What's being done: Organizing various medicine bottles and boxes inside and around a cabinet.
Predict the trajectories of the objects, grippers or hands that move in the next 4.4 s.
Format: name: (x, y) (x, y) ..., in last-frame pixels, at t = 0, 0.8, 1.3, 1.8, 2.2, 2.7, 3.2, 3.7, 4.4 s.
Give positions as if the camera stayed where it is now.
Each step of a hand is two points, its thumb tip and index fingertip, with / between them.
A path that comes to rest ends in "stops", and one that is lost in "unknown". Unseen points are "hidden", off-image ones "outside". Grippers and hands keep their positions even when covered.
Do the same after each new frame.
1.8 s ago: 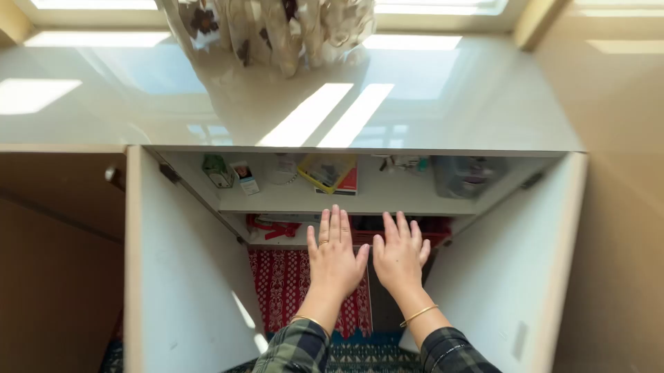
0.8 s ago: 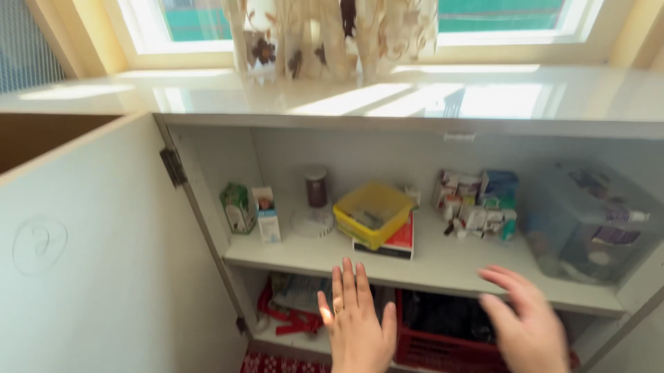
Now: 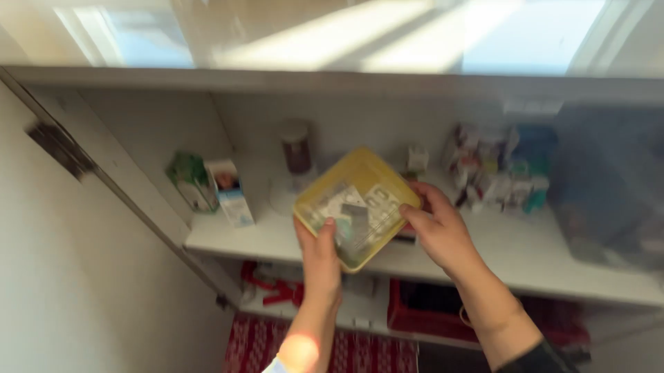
yellow plastic container: (356, 208) outside (367, 360) stops
flat red box: (395, 210) (395, 210) (383, 193) (379, 286) (409, 314) (442, 277) stops
green carton: (193, 182) (193, 182) (193, 182) (193, 182) (193, 182) (193, 182) (204, 164) (224, 168) outside
open white and blue medicine box: (231, 193) (231, 193) (231, 193) (231, 193) (231, 193) (231, 193) (240, 175) (297, 210) outside
left hand: (329, 218)/(305, 202) (346, 367)/(321, 364) (367, 215)/(342, 196) (351, 303)/(332, 284) (363, 345)/(350, 330) (324, 306)/(298, 282) (228, 177)/(201, 179) (243, 179)/(212, 182) outside/(409, 365)
right hand: (406, 208)/(409, 192) outside (410, 214)/(429, 199) (409, 326)/(434, 287) (437, 345)/(442, 324) (422, 300)/(434, 277) (245, 190)/(253, 139) (295, 221)/(309, 190) outside

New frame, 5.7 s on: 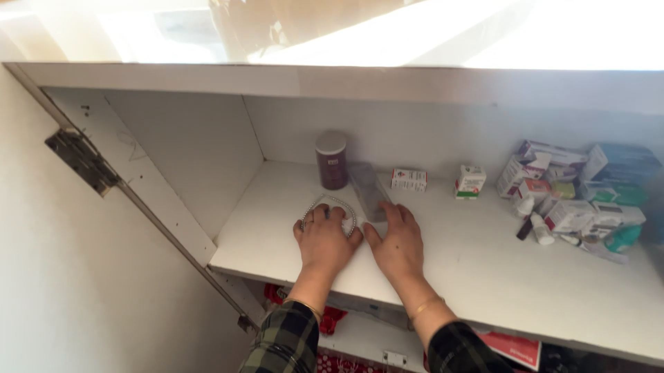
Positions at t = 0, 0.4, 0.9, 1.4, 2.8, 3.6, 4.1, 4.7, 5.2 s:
beaded hoop and sachet: (332, 212) (330, 236) (385, 325) outside hidden outside stops
narrow clear plastic tray: (368, 192) (378, 203) outside outside hidden outside stops
brown jar with white lid: (332, 161) (332, 161) (332, 161) (332, 161) (325, 164) (528, 371) outside outside outside
small white bottle: (542, 230) (542, 230) (542, 230) (542, 230) (542, 230) (542, 230) (542, 230) (542, 230) (523, 242)
left hand: (358, 231)/(342, 216) (361, 257)/(339, 241) (395, 337)/(378, 331) outside (346, 230)/(318, 198) (463, 306)/(452, 253) (492, 347)/(479, 292) (494, 294)/(478, 260) (503, 287)/(485, 237)
right hand: (370, 226)/(382, 201) (382, 227)/(403, 209) outside outside (339, 180)/(327, 145) outside/(574, 370) outside (529, 259)/(537, 241) (515, 253)/(534, 247)

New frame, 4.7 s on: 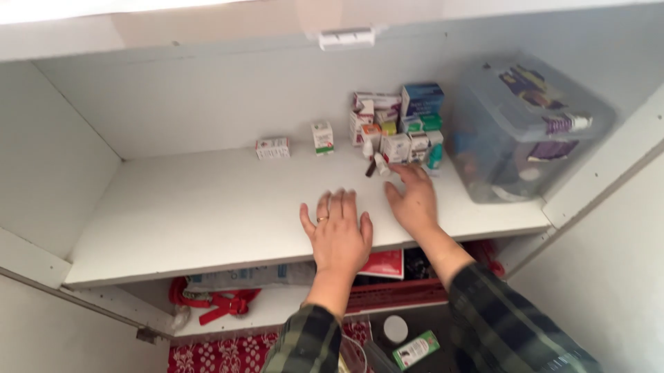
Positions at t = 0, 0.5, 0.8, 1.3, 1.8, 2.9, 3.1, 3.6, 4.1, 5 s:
small white bottle: (382, 166) (380, 170) (427, 276) hidden hidden hidden hidden hidden hidden hidden
white dropper bottle: (367, 148) (367, 148) (367, 148) (367, 148) (353, 133) (391, 293) (362, 310) stops
small dark brown stick: (370, 168) (370, 168) (370, 168) (370, 168) (370, 168) (370, 168) (370, 168) (358, 189) (381, 292) hidden
small ointment tube: (408, 155) (408, 155) (408, 155) (408, 155) (408, 155) (408, 155) (408, 155) (408, 155) (408, 155) (394, 166)
left hand: (368, 222)/(351, 199) (373, 214)/(349, 175) (379, 217)/(356, 171) (380, 224)/(352, 176) (364, 203)/(343, 173) (353, 204)/(340, 177) (355, 201)/(341, 182) (356, 203)/(345, 189) stops
right hand: (389, 184)/(390, 166) (380, 183)/(393, 173) (432, 287)/(430, 269) (400, 262)/(402, 258) (353, 161)/(349, 135) (391, 306)/(383, 296) (395, 278)/(389, 274) (370, 199)/(360, 181) (403, 224)/(394, 204) (402, 174)/(402, 158)

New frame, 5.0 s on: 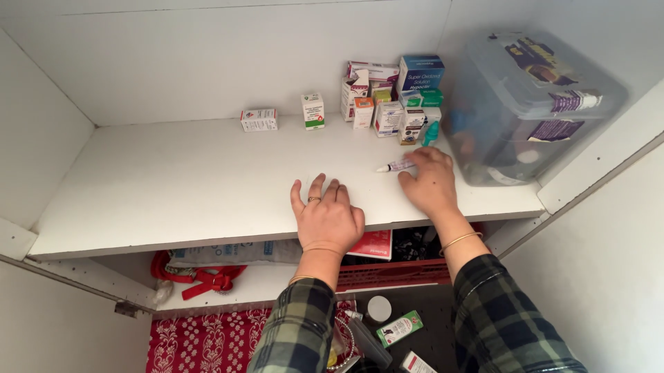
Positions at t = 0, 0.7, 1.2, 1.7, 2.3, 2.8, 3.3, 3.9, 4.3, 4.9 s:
small ointment tube: (397, 166) (383, 179) (405, 271) hidden hidden hidden hidden hidden hidden hidden
teal dropper bottle: (431, 134) (431, 134) (431, 134) (431, 134) (439, 155) (380, 360) hidden hidden hidden hidden
small white box with green stripe: (312, 111) (312, 111) (312, 111) (312, 111) (312, 111) (312, 111) (312, 111) (307, 118) (364, 294) (355, 349)
left hand: (350, 205)/(340, 191) (375, 218)/(353, 183) (368, 214)/(350, 193) (372, 236)/(359, 197) (363, 286)/(362, 261) (307, 350)/(314, 336) (281, 201)/(276, 185) (268, 216)/(268, 201) (314, 316)/(320, 307) (281, 247)/(280, 229)
right hand: (405, 174)/(406, 156) (380, 187)/(378, 174) (429, 265)/(421, 261) (433, 171)/(440, 146) (433, 160)/(436, 158) (384, 344)/(391, 331) (331, 173)/(329, 144) (320, 121)/(329, 108) (378, 284)/(382, 278) (341, 199)/(343, 183)

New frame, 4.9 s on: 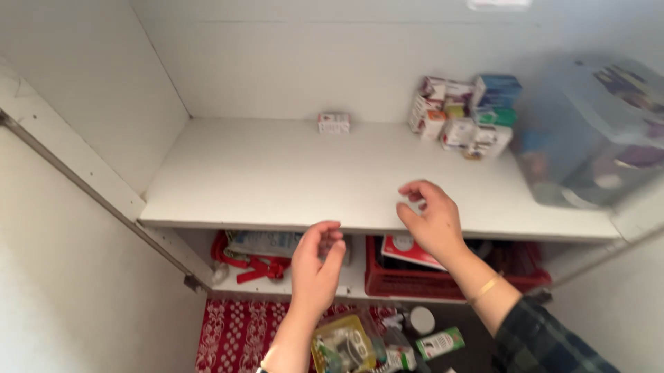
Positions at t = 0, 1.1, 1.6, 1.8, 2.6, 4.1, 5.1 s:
small white box with red print: (334, 123) (418, 266) (412, 357) hidden hidden hidden hidden
small white, brown and yellow box: (479, 143) (479, 143) (479, 143) (479, 143) (458, 183) hidden (401, 301)
small white box with blue mark: (499, 141) (499, 141) (499, 141) (499, 141) (499, 141) (499, 141) (409, 335)
left hand: (340, 243)/(339, 226) (376, 287)/(380, 265) (404, 276)/(413, 256) (412, 222)/(421, 203) (428, 217)/(418, 200) (424, 212)/(408, 190) (403, 329)/(399, 310)
right hand: (400, 206)/(403, 191) (426, 283)/(453, 249) (473, 272)/(507, 240) (499, 195)/(525, 165) (490, 170)/(488, 166) (503, 152)/(519, 120) (422, 345)/(422, 338)

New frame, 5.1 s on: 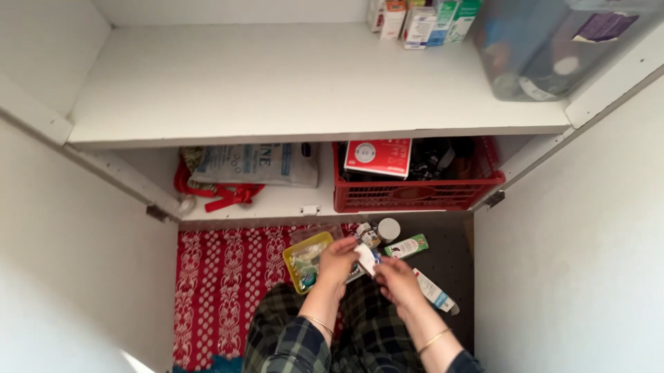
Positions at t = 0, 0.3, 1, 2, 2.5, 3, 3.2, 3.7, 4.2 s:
small white box with purple print: (419, 27) (419, 27) (406, 10) hidden hidden hidden hidden hidden hidden
small white box with orange top: (392, 21) (392, 21) (392, 21) (392, 21) (392, 21) (378, 29) (385, 33) (376, 249) (398, 260)
left hand: (362, 255)/(359, 239) (341, 251)/(338, 234) (370, 96)/(378, 72) (369, 99)/(362, 89) (374, 103)/(366, 81) (374, 101)/(359, 66) (372, 103)/(361, 71) (355, 253)/(353, 245) (353, 211)/(351, 193)
right hand: (378, 266)/(380, 260) (385, 254)/(396, 244) (416, 43)/(417, 2) (400, 186)/(411, 170) (383, 53)/outside (384, 53)/(389, 17) (385, 48)/(394, 31) (391, 246)/(386, 245) (417, 213)/(416, 208)

